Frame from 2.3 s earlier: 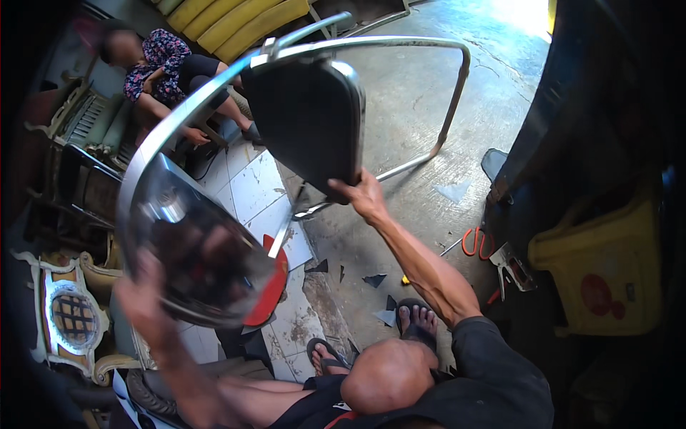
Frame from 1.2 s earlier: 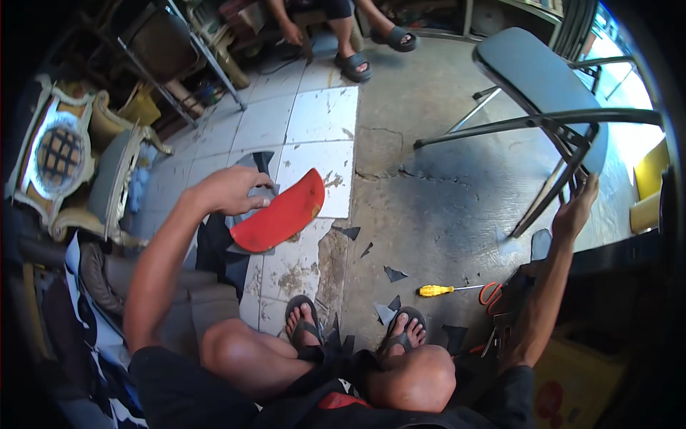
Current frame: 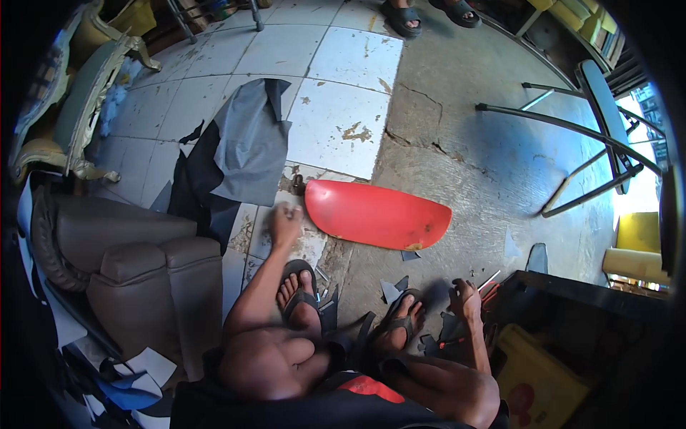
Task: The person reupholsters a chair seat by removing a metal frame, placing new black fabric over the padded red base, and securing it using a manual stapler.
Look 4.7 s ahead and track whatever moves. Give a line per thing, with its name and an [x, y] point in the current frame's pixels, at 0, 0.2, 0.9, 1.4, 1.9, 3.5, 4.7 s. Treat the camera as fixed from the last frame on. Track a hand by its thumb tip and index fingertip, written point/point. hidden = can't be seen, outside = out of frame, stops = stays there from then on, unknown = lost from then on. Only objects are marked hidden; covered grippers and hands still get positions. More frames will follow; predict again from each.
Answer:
black vinyl fabric sheet: [236, 156] [242, 150] [369, 205] [429, 151] [469, 236] [427, 7] [420, 156]
left hand: [307, 208]/[298, 206] [262, 194]/[251, 187] [331, 267]/[336, 235] [272, 129]/[268, 99] [376, 184]/[390, 154] unknown
right hand: [451, 294]/[454, 285] [434, 282]/[436, 274] [528, 203]/[535, 177] [632, 179]/[626, 148] unknown

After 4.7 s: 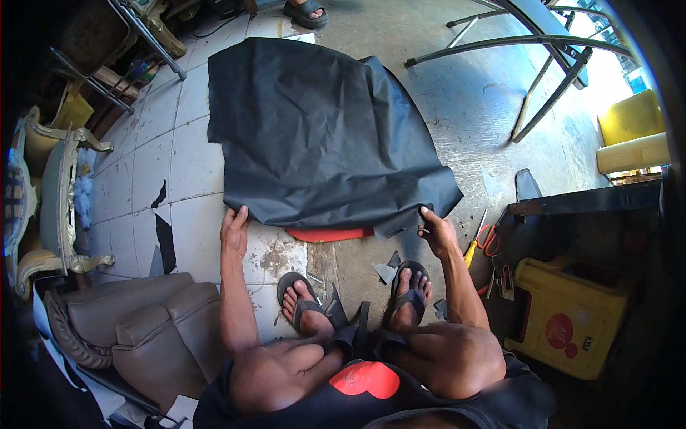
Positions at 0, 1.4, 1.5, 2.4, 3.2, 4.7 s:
red padded chair panel: [329, 233] [329, 233] [329, 233] hidden hidden [389, 232]
black vinyl fabric sheet: [322, 139] [274, 30] [274, 17] [332, 135] [333, 129] [357, 125]
left hand: [245, 207]/[243, 196] [89, 21]/[103, 20] unknown

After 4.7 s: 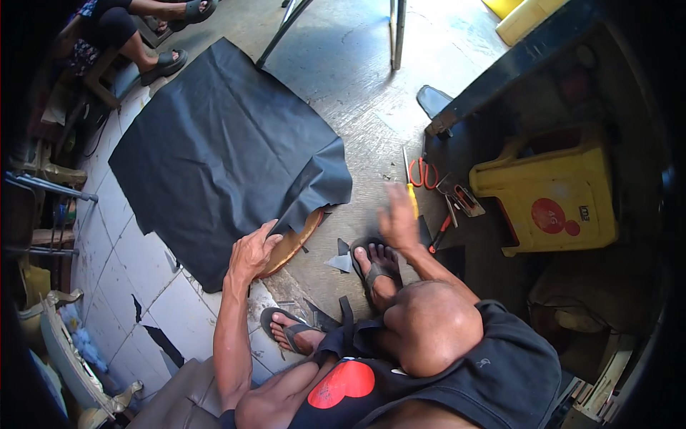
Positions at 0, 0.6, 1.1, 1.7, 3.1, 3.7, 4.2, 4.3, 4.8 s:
red padded chair panel: [292, 242] [286, 245] [279, 249] [287, 244] [293, 256] [270, 241] stops
black vinyl fabric sheet: [225, 161] [220, 162] [218, 157] [218, 166] [216, 178] [203, 172] stops
metal staple gun with orange grip: [463, 199] [426, 180] [299, 222] [292, 251] [301, 242] [307, 223] [312, 215] [311, 213] [312, 204]
left hand: [280, 235]/[276, 220] [279, 232]/[273, 224] [275, 226]/[273, 225] [261, 224]/[266, 234] [282, 244]/[268, 235] [300, 264]/[287, 243] [295, 255]/[283, 240] [293, 263]/[284, 248] [293, 255]/[280, 234]
right hand: [384, 205]/[392, 183] [421, 196]/[427, 190] [304, 241]/[308, 229] [302, 264]/[304, 255] [307, 256]/[316, 249] [328, 196]/[309, 208] [339, 188]/[318, 192] [340, 184]/[319, 188] [339, 181]/[320, 182]

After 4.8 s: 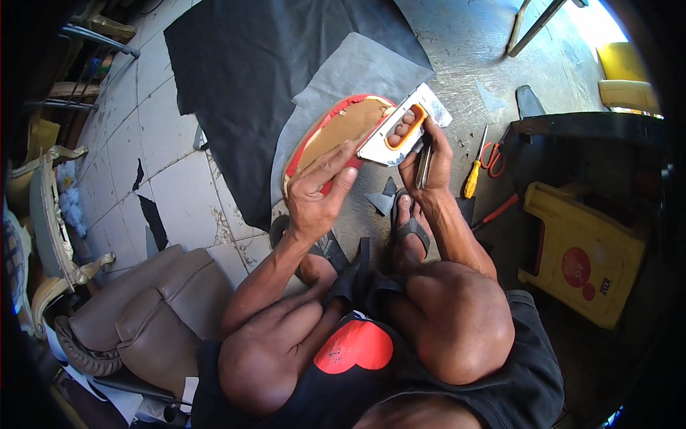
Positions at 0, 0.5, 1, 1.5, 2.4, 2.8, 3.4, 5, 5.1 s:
metal staple gun with orange grip: [405, 127] [400, 129] [433, 140] [410, 144] [400, 144] [402, 142] [422, 153] [430, 171] [429, 175]
strip of staples: hidden hidden hidden hidden hidden hidden [343, 165] [369, 209] [372, 205]
left hand: [351, 173]/[347, 144] [342, 159]/[335, 153] [345, 246]/[340, 233] [332, 237]/[326, 231] [322, 233]/[319, 227] [327, 240]/[326, 237] [332, 171]/[347, 162] [359, 221]/[360, 213] [362, 216]/[363, 207]
right hand: [431, 121]/[411, 112] [424, 122]/[406, 112] [458, 127]/[435, 126] [435, 128]/[412, 132] [419, 131]/[402, 132] [425, 126]/[405, 126] [450, 139]/[418, 141] [457, 150]/[421, 153] [457, 155]/[419, 156]

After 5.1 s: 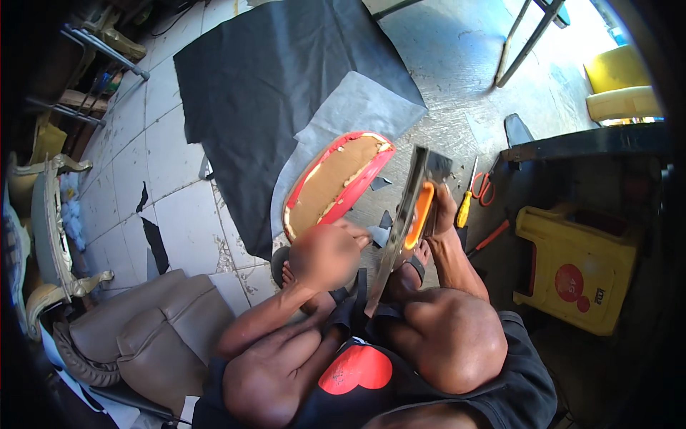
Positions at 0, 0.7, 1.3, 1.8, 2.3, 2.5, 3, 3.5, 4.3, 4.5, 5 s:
metal staple gun with orange grip: [420, 206] [405, 209] [406, 202] [426, 179] [377, 201] [402, 187] [345, 162] [280, 176] [301, 176] [287, 175] [286, 181]
strip of staples: [368, 236] [381, 202] [381, 216] [362, 208] [342, 200] [330, 171] [301, 101] [304, 96] [307, 150] hidden hidden
left hand: [359, 245]/[360, 238] [375, 206]/[375, 204] [376, 223]/[378, 207] [333, 207]/[352, 201] [235, 163]/[270, 150] [259, 189]/[287, 187] [330, 214]/[342, 240] [286, 215]/[302, 233] [312, 211]/[321, 224] [294, 208]/[306, 220] [298, 218]/[307, 231]
right hand: [446, 186]/[411, 188] [434, 201]/[396, 195] [432, 190]/[400, 186] [453, 167]/[430, 160] [397, 190]/[361, 185] [429, 167]/[392, 163] [367, 146]/[350, 156] [308, 105]/[310, 99] [308, 151]/[313, 150] [320, 215]/[320, 213] [340, 279]/[341, 276]

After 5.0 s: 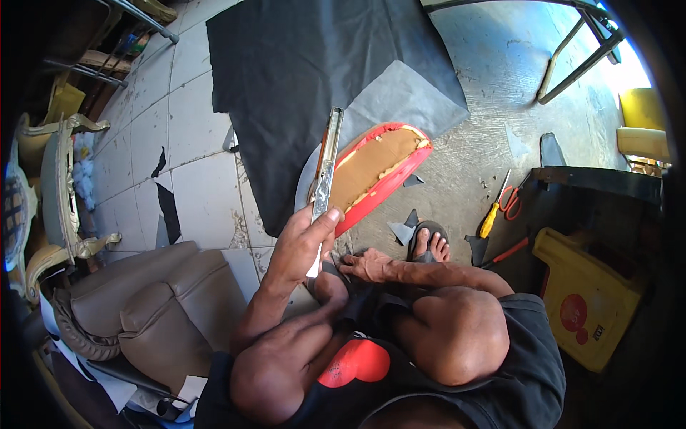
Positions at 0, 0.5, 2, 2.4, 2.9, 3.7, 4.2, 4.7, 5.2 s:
red padded chair panel: [372, 174] [372, 174] [372, 174] [372, 174] [372, 174] [372, 174] [373, 177] [375, 182] [386, 195]
black vinyl fabric sheet: [319, 84] [319, 84] [319, 84] [319, 84] [319, 84] [329, 71] [333, 68] [332, 72] [335, 82]
metal staple gun with orange grip: [326, 166] [346, 167] [362, 165] [437, 143] [447, 154] [387, 179] [387, 185] [392, 191] [403, 201]
strip of staples: [337, 258] [381, 155] hidden hidden hidden hidden hidden hidden hidden
left hand: [334, 208]/[340, 222] [356, 217]/[352, 233] [376, 218]/[373, 230] [325, 171]/[350, 181] [290, 136]/[311, 138] [318, 142]/[307, 135] [337, 161]/[335, 159] [348, 157]/[340, 161] [373, 178]/[358, 171]
right hand: [357, 270]/[358, 266] [390, 172]/[394, 168] [380, 165]/[391, 158] [451, 137]/[424, 127] [462, 152]/[450, 150] [385, 192]/[399, 184] [386, 198]/[400, 190] [392, 205]/[402, 193] [403, 218]/[413, 204]

